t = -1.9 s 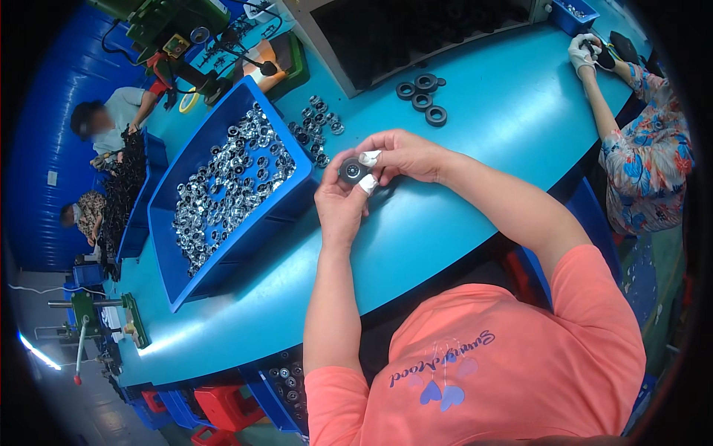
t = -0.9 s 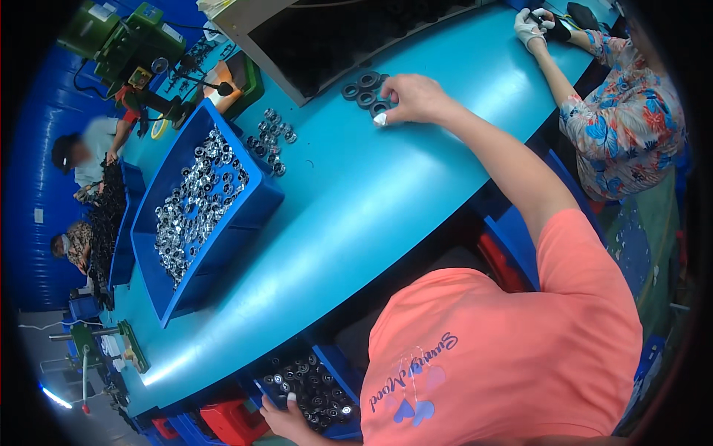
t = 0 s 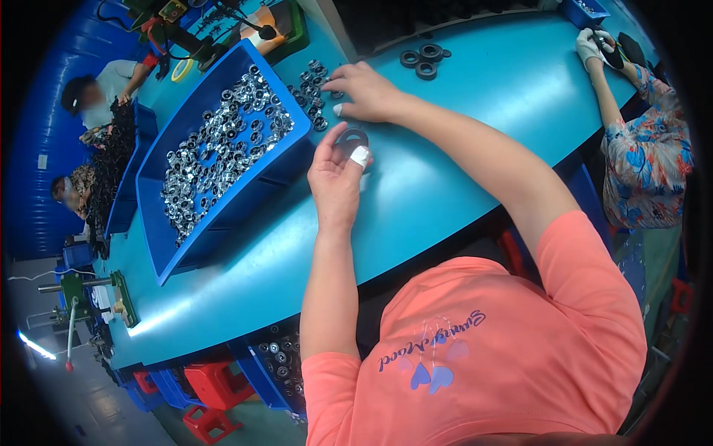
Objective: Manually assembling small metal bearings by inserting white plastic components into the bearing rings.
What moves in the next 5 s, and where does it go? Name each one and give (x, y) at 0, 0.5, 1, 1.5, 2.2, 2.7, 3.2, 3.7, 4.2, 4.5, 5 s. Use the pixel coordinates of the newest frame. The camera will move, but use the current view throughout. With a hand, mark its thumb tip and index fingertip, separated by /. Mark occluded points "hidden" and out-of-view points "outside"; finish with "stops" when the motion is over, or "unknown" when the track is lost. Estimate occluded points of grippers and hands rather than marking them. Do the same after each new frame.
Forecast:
black rubber ring: (353, 143) (340, 143) (341, 143) (339, 143) (346, 144) (348, 142) (352, 139) (349, 146) (339, 145) stops
silver metal bearing: hidden (357, 110) (361, 125) (360, 111) (365, 124) (364, 131) (359, 136) (351, 144) (340, 146) (344, 142) hidden
left hand: (363, 148)/(344, 126) (319, 145)/(348, 133) (318, 146)/(353, 140) (316, 147)/(353, 132) (363, 152)/(339, 128) (362, 152)/(338, 126) (360, 149)/(339, 124) (352, 144)/(341, 127) (342, 145)/(336, 131) (345, 143)/(337, 123) (340, 142)/(335, 129)
right hand: (343, 109)/(327, 91) (354, 122)/(343, 113) (363, 137)/(345, 128) (370, 123)/(349, 107) (375, 138)/(348, 122) (377, 143)/(359, 127) (368, 146)/(357, 130) (362, 151)/(349, 135) (362, 156)/(344, 141) (358, 149)/(340, 133) (354, 152)/(343, 139)

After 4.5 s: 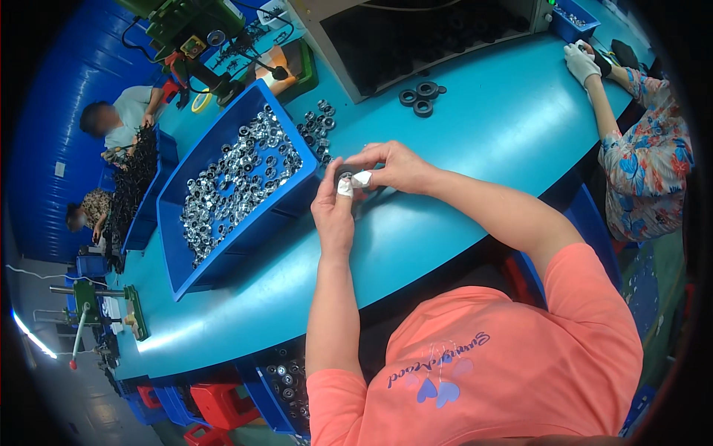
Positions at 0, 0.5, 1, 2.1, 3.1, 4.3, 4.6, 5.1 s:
black rubber ring: (427, 89) (427, 89) (427, 89) (427, 89) (427, 89) (365, 174) (369, 176) (371, 173)
left hand: (348, 178)/(342, 160) (345, 178)/(340, 165) (367, 183)/(353, 160) (367, 185)/(348, 157) (365, 190)/(343, 169) (372, 180)/(361, 153) (382, 188)/(362, 157) (380, 183)/(362, 156)
right hand: (360, 184)/(344, 169) (356, 186)/(347, 175) (361, 176)/(361, 170) (363, 171)/(356, 167) (361, 159)/(354, 159) (384, 175)/(356, 152) (331, 126)/(318, 114) (331, 131)/(324, 127)

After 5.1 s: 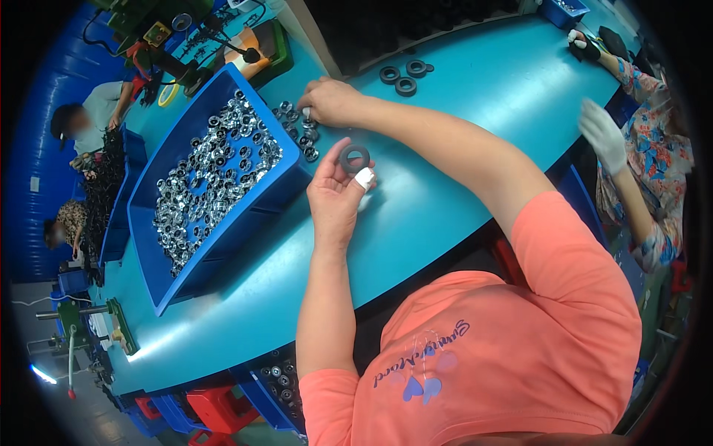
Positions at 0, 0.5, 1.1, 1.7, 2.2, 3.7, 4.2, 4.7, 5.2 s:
black rubber ring: (354, 158) (349, 163) (341, 162) (343, 163) (339, 164) (338, 159) stops
silver metal bearing: hidden (337, 106) hidden hidden hidden (345, 158) (337, 167) stops
left hand: (372, 170)/(349, 140) (374, 178)/(349, 151) (362, 172)/(334, 160) (368, 172)/(342, 154) (359, 169)/(338, 152) (334, 163)/(340, 140) (343, 165)/(336, 146) (340, 163)/(336, 148) (338, 160)/(336, 143)
right hand: (309, 115)/(301, 111) (336, 112)/(324, 104) (359, 153)/(346, 151) (359, 156)/(344, 153) (357, 157)/(339, 156) (361, 167)/(351, 156) (358, 171)/(340, 161) (358, 176)/(337, 162) (357, 167)/(337, 152)

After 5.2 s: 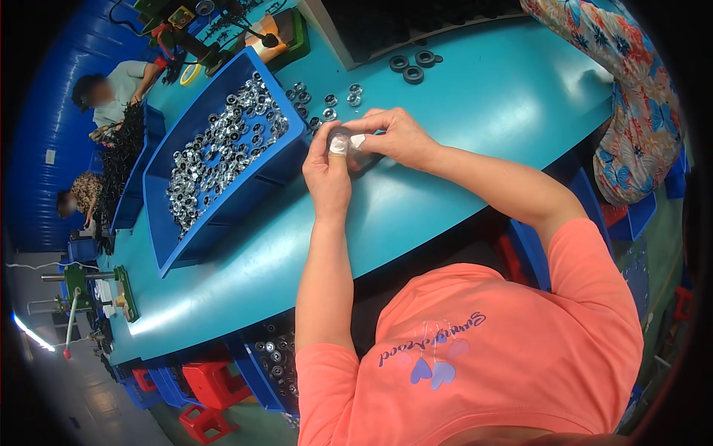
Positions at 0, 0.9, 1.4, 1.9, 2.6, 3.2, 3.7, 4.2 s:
black rubber ring: (341, 140) (342, 143) (349, 138) (349, 137) (355, 138) (352, 137) (344, 148) (306, 201)
silver metal bearing: (340, 140) (346, 139) (350, 138) (349, 137) (355, 137) (350, 143) (345, 148) (306, 201)
left hand: (341, 138)/(341, 123) (348, 141)/(340, 125) (362, 149)/(346, 121) (365, 146)/(345, 120) (369, 149)/(352, 123) (363, 143)/(344, 126) (361, 148)/(340, 138) (326, 205)/(303, 189)
right hand: (358, 146)/(341, 131) (361, 140)/(344, 133) (355, 138)/(348, 130) (357, 128)/(351, 130) (358, 135)/(346, 129) (357, 133)/(340, 132) (362, 144)/(345, 138) (373, 100)/(366, 101)

